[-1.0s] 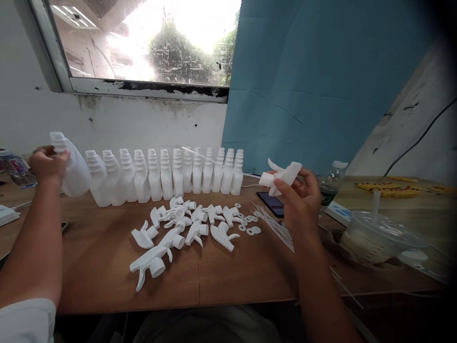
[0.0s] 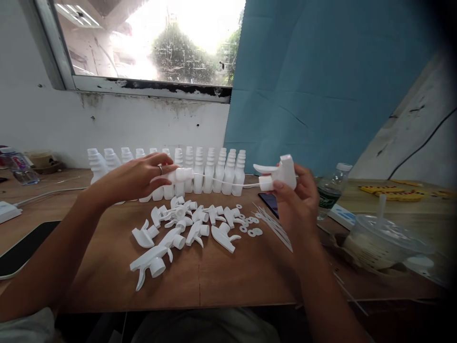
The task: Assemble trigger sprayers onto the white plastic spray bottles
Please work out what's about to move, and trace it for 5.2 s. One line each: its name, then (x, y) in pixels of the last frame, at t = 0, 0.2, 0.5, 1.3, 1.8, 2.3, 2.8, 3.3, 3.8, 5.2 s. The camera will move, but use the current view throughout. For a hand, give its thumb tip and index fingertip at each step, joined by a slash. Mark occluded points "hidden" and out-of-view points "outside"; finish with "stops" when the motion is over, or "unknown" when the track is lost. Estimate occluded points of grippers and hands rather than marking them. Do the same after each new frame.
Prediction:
white plastic spray bottle: (156, 179) (163, 188) (179, 202) (206, 234) (204, 237) (205, 238) (200, 242) (199, 243) (204, 245) (32, 166)
white trigger sprayer head: (281, 174) (299, 138) (307, 54) (210, 177) (208, 178) (209, 179) (204, 183) (203, 184) (208, 183) outside
thin white dip tube: (226, 182) (239, 175) (245, 137) hidden hidden hidden hidden hidden hidden hidden
left hand: (166, 179)/(178, 169) (174, 186)/(185, 173) (187, 195)/(199, 184) (197, 202)/(199, 178) (210, 183)/(208, 165) (212, 179)/(212, 171) (209, 181)/(210, 172) (209, 183)/(208, 173) (209, 181)/(208, 171) (36, 186)/(16, 177)
right hand: (274, 180)/(284, 166) (290, 151)/(300, 135) (298, 72)/(294, 60) (204, 187)/(200, 174) (205, 191)/(202, 181) (210, 198)/(203, 193) (210, 196)/(201, 192) (205, 199)/(201, 196) (201, 197)/(199, 194) (253, 229)/(252, 226)

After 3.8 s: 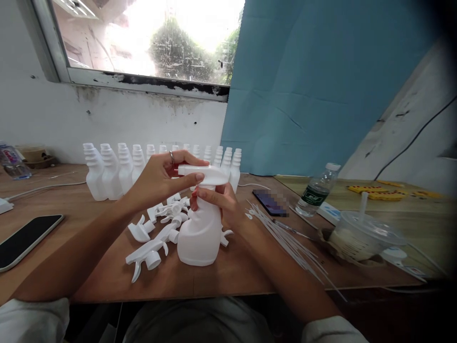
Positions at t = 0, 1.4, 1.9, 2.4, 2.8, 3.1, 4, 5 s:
white plastic spray bottle: (200, 232) (28, 160) (37, 177) stops
white trigger sprayer head: (205, 175) outside (11, 137) (15, 138) stops
white trigger sprayer head: (144, 256) (144, 256) (144, 256) (144, 256) (147, 255) (185, 268) (195, 262) (200, 262)
small white ring gasket: hidden hidden hidden hidden (244, 227) (246, 227) (201, 260) (202, 252)
left hand: (206, 176)/(205, 167) (32, 181)/(11, 171) (46, 183)/(20, 185) (107, 207)/(109, 197) (145, 264)/(160, 259) (178, 276)/(194, 259) (197, 272)/(198, 252) (196, 275)/(205, 264)
right hand: (198, 192)/(196, 189) (247, 225)/(246, 222) (246, 231)/(242, 228) (246, 231)/(240, 224) (247, 233)/(242, 225) (245, 231)/(243, 234) (211, 270)/(201, 263) (206, 275)/(201, 262)

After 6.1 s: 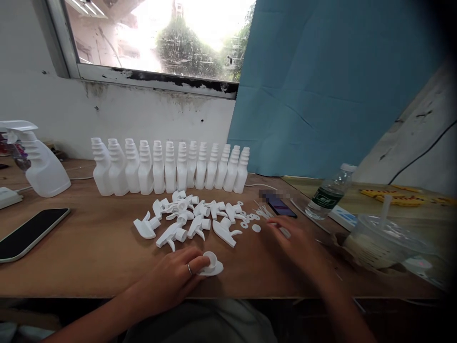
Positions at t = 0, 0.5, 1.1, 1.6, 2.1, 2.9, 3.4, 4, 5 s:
white plastic spray bottle: (102, 171) (102, 171) (102, 171) (102, 171) (102, 171) (102, 171) (94, 166) (156, 185) (192, 210)
white trigger sprayer head: (208, 266) (207, 266) (206, 265) (205, 268) (202, 269) (233, 240) (317, 177) (332, 175) (267, 190)
thin white dip tube: hidden (302, 231) (234, 195) (223, 207) (198, 208) (225, 189) (243, 168) (239, 161) hidden
left hand: (200, 274)/(208, 267) (199, 275)/(209, 253) (196, 275)/(208, 251) (197, 273)/(206, 257) (197, 273)/(202, 265) (163, 189)/(163, 181) (97, 162)/(87, 169) (148, 191)/(148, 177) (177, 222)/(179, 201)
right hand: (273, 227)/(267, 225) (304, 223)/(301, 226) (230, 202)/(230, 231) (226, 208)/(228, 240) (206, 224)/(212, 252) (234, 232)/(225, 216) (287, 174)/(299, 169) (313, 174)/(307, 169) (246, 201)/(239, 189)

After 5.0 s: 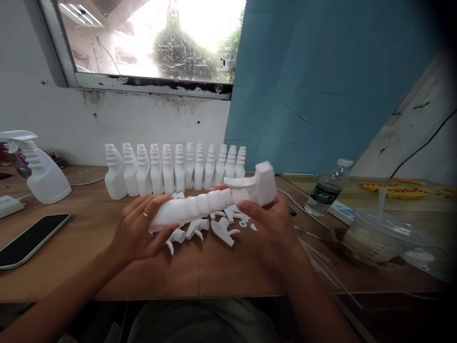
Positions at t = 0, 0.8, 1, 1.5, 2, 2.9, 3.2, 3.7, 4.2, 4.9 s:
white plastic spray bottle: (186, 211) (211, 238) (211, 240) (204, 238) (203, 238) (207, 237) (208, 234) (197, 242) (65, 157) (63, 177)
white trigger sprayer head: (256, 188) (214, 173) (215, 173) (211, 175) (211, 176) (212, 176) (211, 175) (211, 168) (29, 107) (40, 139)
left hand: (172, 222)/(173, 202) (192, 189)/(193, 158) (210, 169)/(211, 161) (209, 171)/(207, 167) (209, 173)/(207, 170) (190, 188)/(190, 162) (187, 251)/(191, 227) (175, 254)/(178, 233) (70, 169)/(54, 172) (72, 187)/(48, 190)
right hand: (236, 199)/(230, 188) (204, 194)/(201, 194) (214, 190)/(205, 190) (209, 193)/(204, 185) (208, 194)/(205, 186) (204, 197)/(199, 195) (203, 203)/(198, 202) (202, 203)/(193, 183) (229, 226)/(223, 223) (238, 225)/(232, 225)

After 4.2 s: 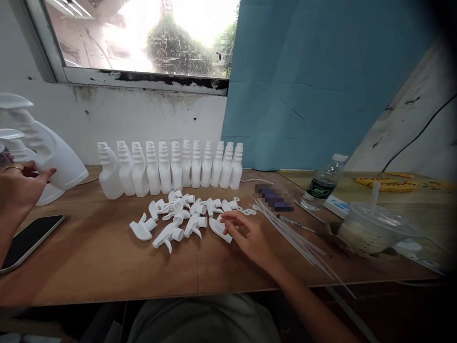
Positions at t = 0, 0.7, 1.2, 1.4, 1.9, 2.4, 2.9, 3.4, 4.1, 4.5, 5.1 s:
white plastic spray bottle: (56, 156) (55, 177) stops
white trigger sprayer head: (14, 104) (28, 138) stops
white trigger sprayer head: (142, 230) (142, 230) (142, 230) (147, 226) (147, 225) (196, 263) (194, 265) (197, 264) stops
thin white dip tube: hidden hidden hidden hidden hidden hidden hidden hidden hidden (280, 223) (288, 183)
small white ring gasket: hidden hidden (252, 222) (252, 222) (251, 215) (203, 253) (198, 255) (197, 256) hidden hidden hidden
left hand: (63, 168)/(45, 173) (66, 187)/(40, 191) (136, 213)/(137, 204) (143, 231)/(150, 218) (141, 237)/(134, 238) (188, 272)/(189, 255) (191, 276)/(199, 261) (194, 275)/(201, 267) (189, 271)/(195, 265) (190, 275)/(197, 263) (189, 272)/(195, 247)
right hand: (227, 223)/(221, 220) (237, 222)/(230, 222) (257, 221)/(247, 220) (256, 223)/(247, 219) (252, 216)/(249, 214) (212, 259)/(204, 259) (206, 272)/(199, 266) (202, 273)/(198, 270) (244, 230)/(238, 224) (285, 225)/(284, 231) (287, 191)/(288, 193)

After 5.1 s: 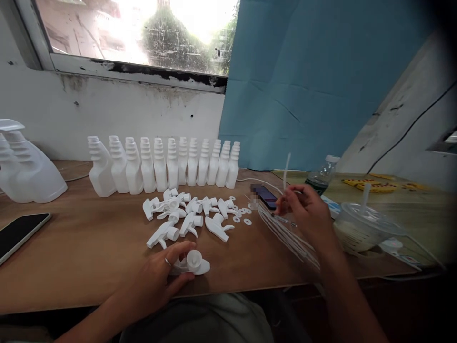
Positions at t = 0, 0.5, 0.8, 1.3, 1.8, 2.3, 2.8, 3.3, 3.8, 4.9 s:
white plastic spray bottle: (101, 171) (101, 171) (101, 171) (101, 171) (101, 171) (101, 171) (101, 171) (101, 170) (130, 179) (218, 287)
white trigger sprayer head: (193, 264) (193, 264) (194, 264) (191, 267) (192, 267) (195, 266) (198, 246) (280, 211) (296, 211) (238, 191)
thin white dip tube: (285, 183) (217, 190) (217, 193) (204, 195) (196, 200) (199, 196) (209, 185) (222, 180) (216, 178) hidden
left hand: (185, 272)/(192, 247) (186, 273)/(196, 248) (187, 272)/(197, 248) (189, 273)/(195, 256) (189, 274)/(199, 258) (187, 272)/(192, 251) (164, 213)/(161, 197) (101, 175)/(94, 170) (120, 185)/(120, 169) (186, 315)/(200, 269)
right hand: (284, 190)/(285, 192) (217, 196)/(213, 229) (215, 200)/(216, 232) (205, 208)/(208, 240) (199, 213)/(201, 244) (201, 215)/(193, 233) (211, 243)/(197, 237) (269, 214)/(270, 198) (289, 219)/(278, 203) (236, 200)/(223, 183)

